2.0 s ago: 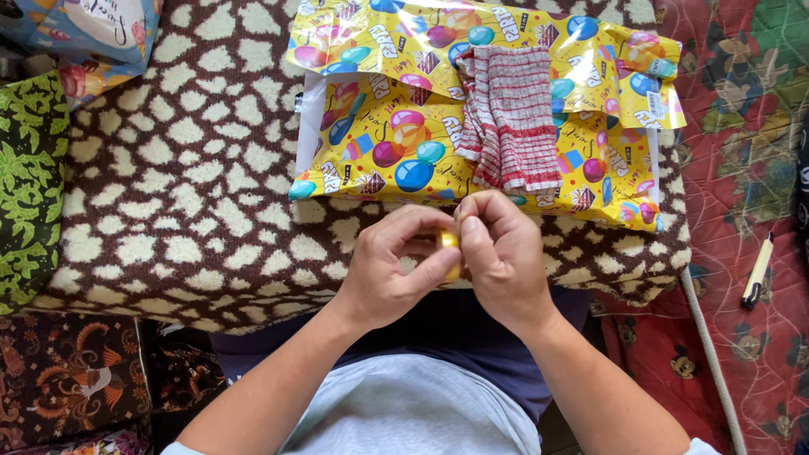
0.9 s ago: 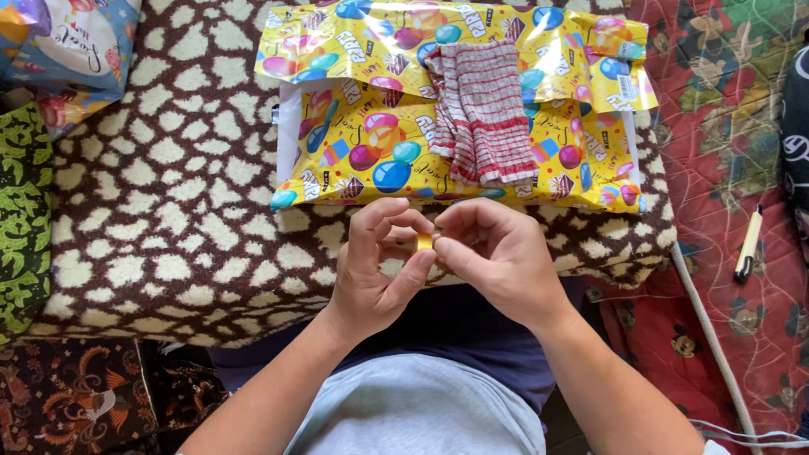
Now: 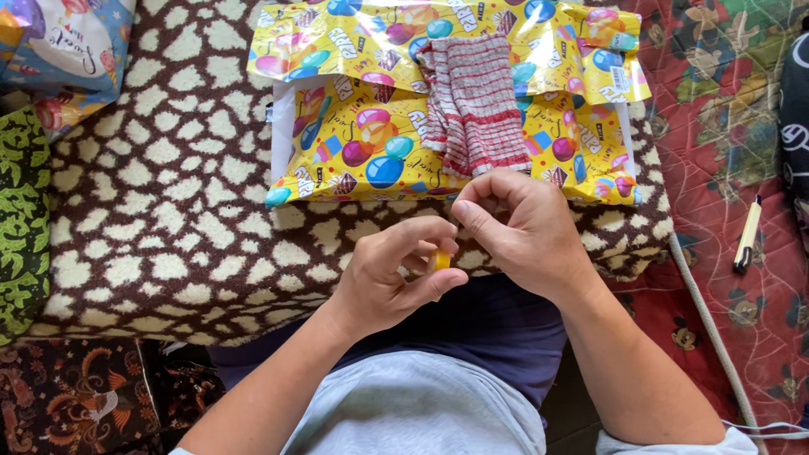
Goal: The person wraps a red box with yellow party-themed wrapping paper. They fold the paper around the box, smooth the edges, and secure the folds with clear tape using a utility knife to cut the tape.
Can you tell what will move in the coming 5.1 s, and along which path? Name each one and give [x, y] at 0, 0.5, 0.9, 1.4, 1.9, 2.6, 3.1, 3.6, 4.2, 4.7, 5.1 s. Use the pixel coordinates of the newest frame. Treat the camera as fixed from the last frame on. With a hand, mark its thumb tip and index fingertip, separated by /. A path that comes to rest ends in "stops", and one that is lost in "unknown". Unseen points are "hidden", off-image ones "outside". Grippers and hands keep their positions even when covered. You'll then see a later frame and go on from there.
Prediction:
yellowish roll of clear tape: [441, 262] [519, 256] [554, 241] [675, 234] [619, 206] [353, 242] [340, 251] [347, 256] stops
cream utility knife: [747, 235] [747, 235] [768, 238] [763, 220] [706, 168] [445, 212] [425, 233] [420, 237] [407, 234] [415, 226] [439, 231]
left hand: [460, 276]/[451, 229] [537, 269]/[542, 222] [569, 258]/[577, 207] [687, 258]/[700, 208] [631, 233]/[639, 163] [384, 268]/[356, 181] [372, 274]/[342, 191] [380, 282]/[350, 196] [381, 283]/[356, 201] [375, 276]/[352, 200] [374, 279]/[349, 202]
right hand: [459, 207]/[460, 211] [614, 170]/[617, 162] [757, 236]/[780, 243] [748, 233]/[750, 234] [709, 175]/[683, 164] [478, 236]/[454, 221] [461, 247]/[455, 237] [450, 253]/[449, 233] [443, 246]/[438, 228] [452, 246]/[444, 220] [474, 246]/[467, 225]

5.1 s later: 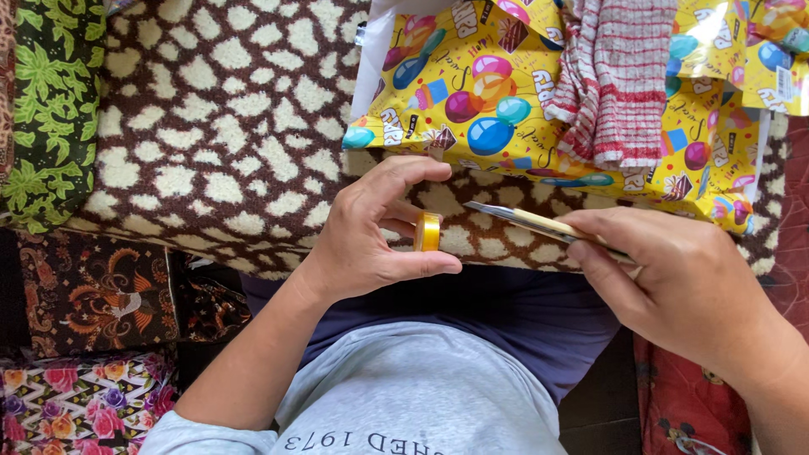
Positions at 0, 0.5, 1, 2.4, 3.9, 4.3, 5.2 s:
yellowish roll of clear tape: [427, 234] [431, 237] [432, 239] [423, 231] [403, 216] [411, 214] [411, 214]
cream utility knife: [541, 225] [512, 220] [510, 221] [497, 218] [529, 219] stops
red and white checked cloth: [616, 81] [616, 81] [616, 81] [616, 81] [616, 81] [616, 81] [803, 234]
yellow party wrapping paper: [556, 88] [556, 88] [556, 88] [556, 88] [556, 88] [556, 88] [552, 72]
left hand: [455, 263]/[447, 170] [464, 269]/[454, 171] [466, 274]/[457, 172] [456, 267]/[444, 144] [462, 232]/[458, 154] [546, 94]/[585, 3] [527, 105]/[537, 52]
right hand: [577, 251]/[571, 225] [549, 239]/[540, 211] [548, 239]/[542, 216] [521, 235]/[527, 208] [774, 146]/[767, 141] [663, 89]/[748, 31] outside

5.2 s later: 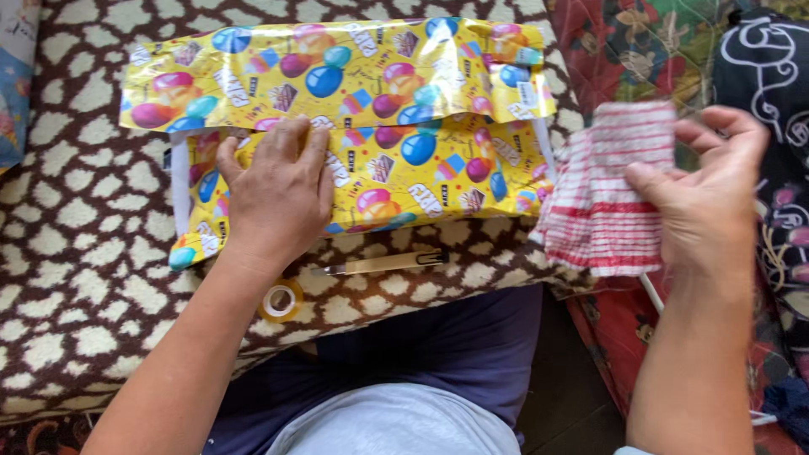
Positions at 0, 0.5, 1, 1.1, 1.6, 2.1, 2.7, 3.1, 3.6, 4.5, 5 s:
red and white checked cloth: [609, 192] [579, 200] [594, 190] stops
yellow party wrapping paper: [354, 133] [346, 127] [337, 124] [334, 125] [327, 124] [339, 125] [334, 126] [332, 127] [323, 123] stops
left hand: [334, 173]/[320, 129] [364, 188]/[320, 126] [360, 191]/[328, 131] [358, 192]/[327, 131] [382, 214]/[345, 158] [396, 242]/[348, 155] [382, 246]/[340, 138] [380, 247]/[343, 142] [382, 245]/[344, 145] [380, 244]/[340, 145] [382, 242]/[344, 140]
right hand: [626, 167]/[705, 115] [585, 181]/[654, 133] [448, 125]/[458, 66] [422, 122]/[408, 67] [404, 103]/[387, 63] [410, 117]/[390, 80] [404, 129]/[401, 83] [367, 111]/[362, 111] [340, 113]/[338, 114] [337, 125]/[344, 112] [338, 116]/[354, 105]

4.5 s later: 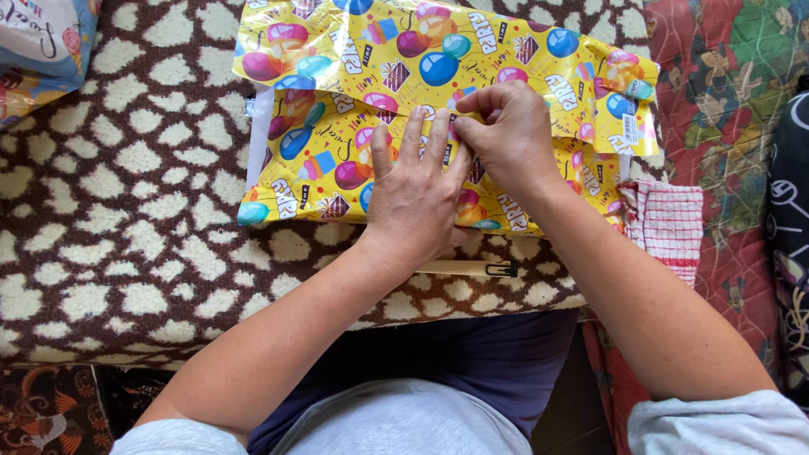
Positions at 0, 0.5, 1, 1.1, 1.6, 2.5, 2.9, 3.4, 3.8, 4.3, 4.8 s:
yellowish roll of clear tape: [346, 280] [346, 280] [346, 280] [346, 280] [346, 280] [346, 280] [347, 281] [360, 282] [364, 284] [367, 289] [374, 307]
yellow party wrapping paper: [442, 111] [446, 110] [449, 111] [449, 109] [452, 114] [447, 163] stops
left hand: [470, 238]/[463, 137] [472, 237]/[469, 133] [470, 235]/[470, 135] [472, 236]/[473, 137] [469, 237]/[474, 141] [372, 332]/[316, 243] [364, 308]/[324, 238] [373, 312]/[318, 232] [377, 318]/[322, 233] [379, 324]/[343, 240] [392, 319]/[377, 276]
right hand: [456, 118]/[465, 107] [458, 110]/[475, 103] [457, 118]/[485, 98] [456, 126]/[488, 96] [455, 126]/[490, 98] [421, 286]/[422, 261] [411, 283]/[411, 258] [407, 285]/[384, 255] [399, 282]/[382, 270] [389, 277]/[390, 275] [399, 272]/[405, 267]

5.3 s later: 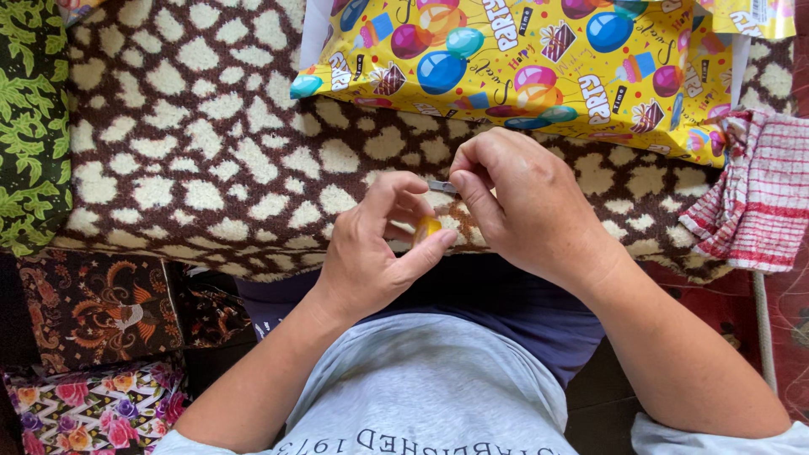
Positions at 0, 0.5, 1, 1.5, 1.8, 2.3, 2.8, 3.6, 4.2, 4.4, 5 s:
yellowish roll of clear tape: [427, 233] [430, 243] [417, 233] [405, 217] stops
cream utility knife: [442, 186] [470, 191] [494, 195] [509, 205] [465, 204] [462, 201] [473, 201] [540, 184] stops
yellow party wrapping paper: [525, 57] [525, 57] [525, 57] [525, 57] [525, 57] [525, 57] [525, 57] [525, 57] [525, 57] outside outside
left hand: [451, 238]/[425, 189] [465, 273]/[451, 203] [443, 255]/[429, 184] [435, 237]/[415, 164] [444, 238]/[420, 167] [449, 239]/[423, 169] [450, 241]/[424, 167] [467, 281]/[414, 116] [554, 250]/[560, 84] [608, 178]/[659, 1] [580, 167]/[619, 22]
right hand: [458, 179]/[465, 173] [453, 180]/[461, 174] [491, 209]/[499, 179] [522, 220]/[520, 202] [492, 221]/[489, 201] [493, 221]/[488, 202] [502, 222]/[498, 200] [542, 182]/[551, 147] [614, 141]/[615, 131] outside outside

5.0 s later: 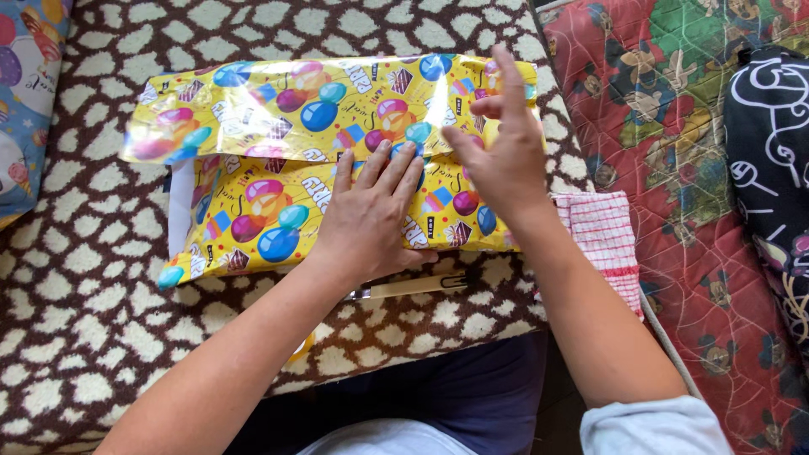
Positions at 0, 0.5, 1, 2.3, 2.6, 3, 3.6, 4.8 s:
yellow party wrapping paper: [348, 159] [331, 164] stops
right hand: [447, 135]/[503, 55] [430, 157]/[489, 69] [455, 126]/[448, 123] [451, 136]/[448, 135] [437, 145]/[436, 146] [430, 147]/[434, 146] [427, 158]/[430, 142] [427, 151]/[451, 105]

